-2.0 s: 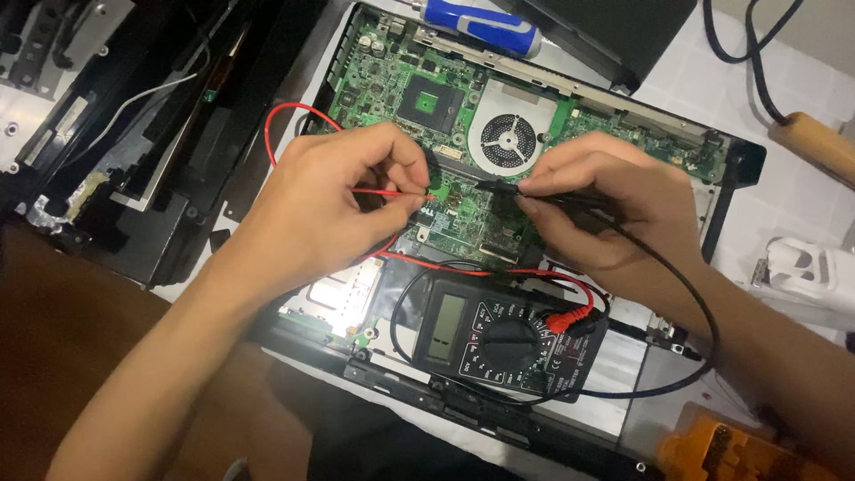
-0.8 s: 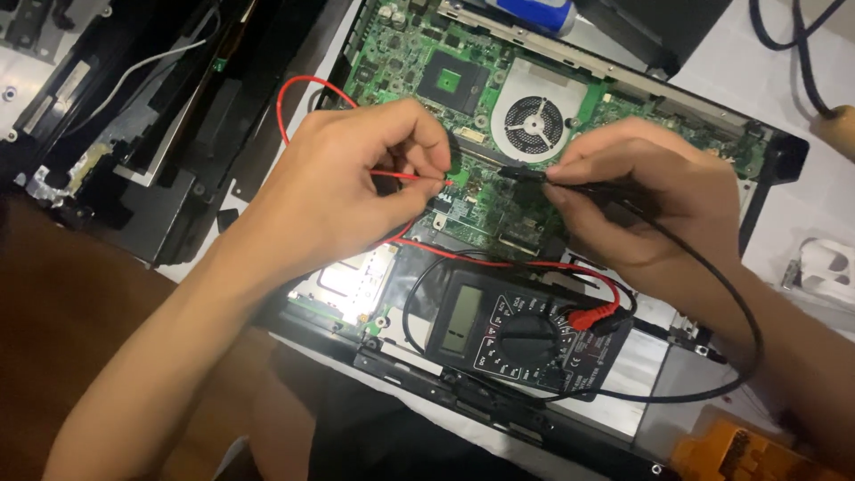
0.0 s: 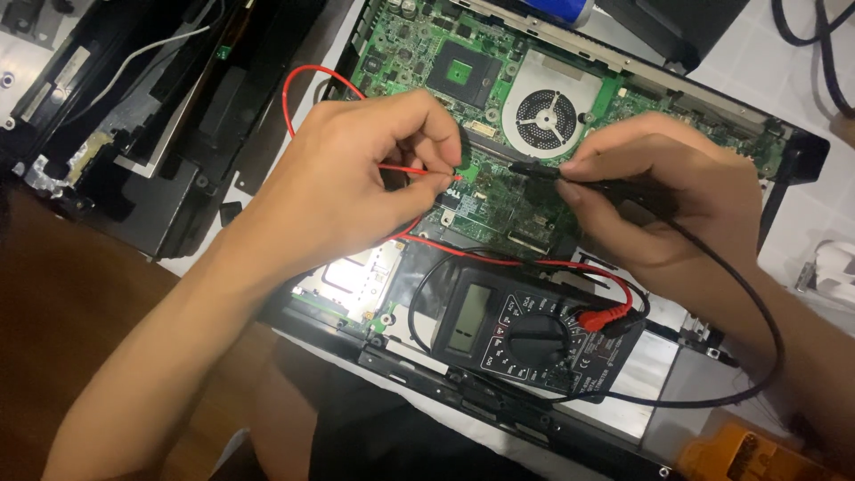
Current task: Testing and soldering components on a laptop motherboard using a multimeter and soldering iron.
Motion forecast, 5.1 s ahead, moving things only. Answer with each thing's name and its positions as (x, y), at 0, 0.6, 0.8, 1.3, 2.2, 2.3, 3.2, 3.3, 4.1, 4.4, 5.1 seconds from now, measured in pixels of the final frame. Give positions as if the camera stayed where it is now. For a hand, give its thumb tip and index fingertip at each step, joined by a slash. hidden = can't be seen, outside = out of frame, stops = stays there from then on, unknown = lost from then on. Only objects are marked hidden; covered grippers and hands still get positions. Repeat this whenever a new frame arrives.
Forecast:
red test probe with lead: (419, 171) (420, 171) (414, 155) (417, 148) (417, 159) (417, 160) (425, 170) stops
black test probe with lead: (572, 178) (573, 177) (602, 144) (582, 176) (571, 190) (571, 190) (559, 184) (560, 181) stops
left hand: (438, 178)/(443, 171) (437, 178)/(441, 173) (441, 154)/(441, 155) (436, 151)/(436, 154) (429, 162)/(439, 156) (429, 165)/(439, 159) (438, 176)/(434, 176) stops
right hand: (563, 183)/(566, 175) (566, 184)/(568, 174) (601, 152)/(615, 137) (575, 195)/(574, 166) (561, 198)/(560, 190) (561, 200)/(561, 188) (554, 212)/(559, 171) (555, 206)/(557, 167) stops

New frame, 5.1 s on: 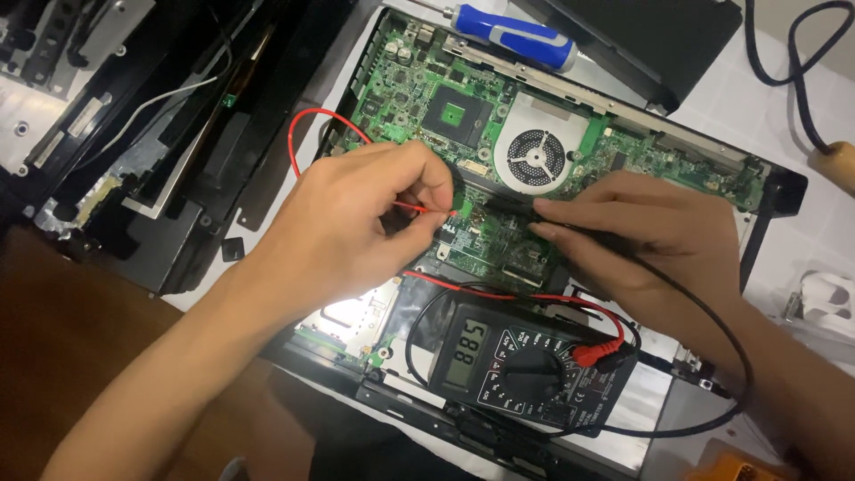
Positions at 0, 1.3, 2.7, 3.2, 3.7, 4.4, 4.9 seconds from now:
red test probe with lead: (415, 207) (418, 209) (438, 127) (443, 127) (464, 131) stops
black test probe with lead: (541, 214) (541, 216) (605, 154) (633, 186) (656, 183) (669, 192) (667, 186)
left hand: (431, 214)/(425, 216) (430, 214)/(430, 213) (466, 131)/(454, 123) (454, 130)/(469, 122) (469, 135)/(478, 133) (468, 134)/(482, 136) (468, 142)/(483, 138)
right hand: (543, 237)/(538, 203) (540, 234)/(534, 207) (607, 161)/(597, 146) (637, 200)/(629, 176) (668, 193)/(656, 180) (682, 199)/(680, 196) (685, 193)/(674, 184)

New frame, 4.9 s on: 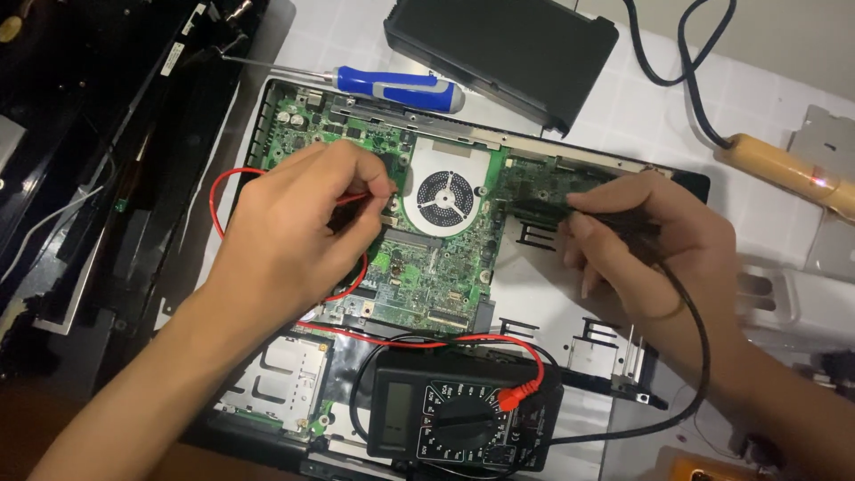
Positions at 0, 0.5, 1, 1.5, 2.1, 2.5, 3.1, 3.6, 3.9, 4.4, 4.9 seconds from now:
black test probe with lead: (564, 214) (562, 216) (560, 215) (560, 219) (571, 210) (571, 212) (569, 206) (571, 204) stops
right hand: (581, 219)/(569, 211) (569, 220)/(560, 216) (568, 220)/(559, 213) (563, 221)/(559, 213) (580, 217)/(571, 213) (578, 220)/(571, 207) (572, 210)/(566, 192) (570, 208)/(569, 194) (578, 201)/(574, 191) stops

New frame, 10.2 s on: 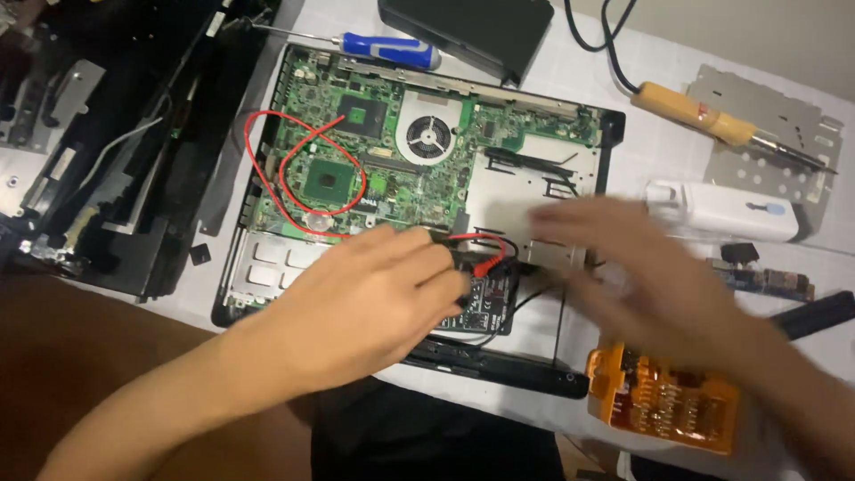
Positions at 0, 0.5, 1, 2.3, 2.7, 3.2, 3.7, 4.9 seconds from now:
black digital multimeter: (468, 297) (448, 292) (449, 287) (437, 289) (439, 292) (450, 293) (436, 279) (594, 94)
red test probe with lead: (323, 128) (323, 128) (323, 128) (323, 128) (323, 128) (323, 128) (323, 128) (458, 140)
left hand: (458, 304)/(439, 295) (462, 290)/(428, 320) (426, 326)/(452, 307) (469, 306)/(446, 283) (462, 307)/(448, 286) (356, 230)/(321, 184) (412, 303)/(415, 267) (555, 138)/(541, 148)
right hand: (552, 277)/(530, 230) (489, 353)/(488, 251) (486, 350)/(487, 249) (484, 344)/(484, 249) (487, 349)/(484, 249) (527, 356)/(506, 240) (495, 333)/(494, 207) (596, 206)/outside

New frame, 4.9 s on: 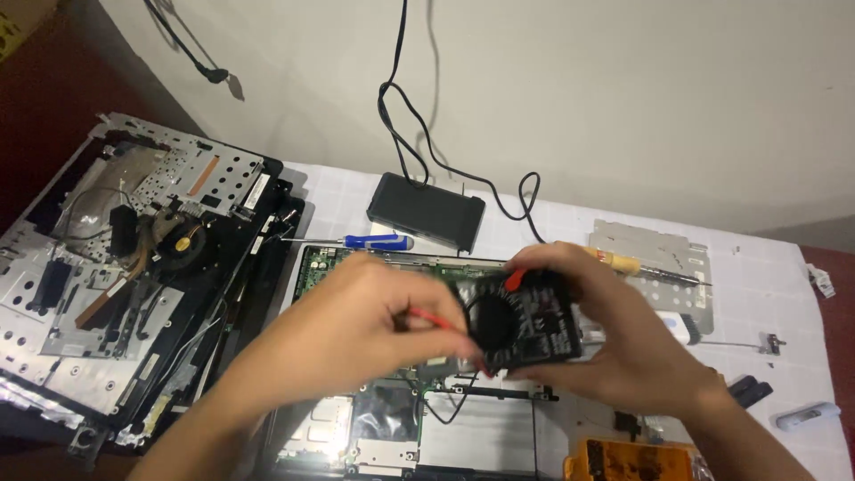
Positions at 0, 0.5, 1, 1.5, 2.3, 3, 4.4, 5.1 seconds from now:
black digital multimeter: (497, 321) (510, 221) (493, 222) (511, 231) (527, 195) (563, 241) (614, 245) (685, 341)
red test probe with lead: (430, 318) (359, 315) (411, 291) (406, 290) (501, 319) (592, 245) (520, 307) (503, 233)
black test probe with lead: hidden (473, 316) (459, 327) (459, 333) (448, 338) (437, 342) (497, 377) (710, 398)
left hand: (476, 358)/(471, 360) (344, 267)/(343, 267) (291, 226)/(305, 223) (319, 262)/(330, 276) (505, 348)/(505, 348) (475, 231)/(500, 241) (574, 334)/(560, 341) (733, 376)/(733, 310)
right hand: (515, 378)/(512, 267) (510, 283)/(565, 171) (494, 289)/(559, 170) (513, 298)/(576, 181) (514, 275)/(614, 138) (576, 331)/(653, 168) (600, 297)/(682, 243) (697, 401)/(690, 322)

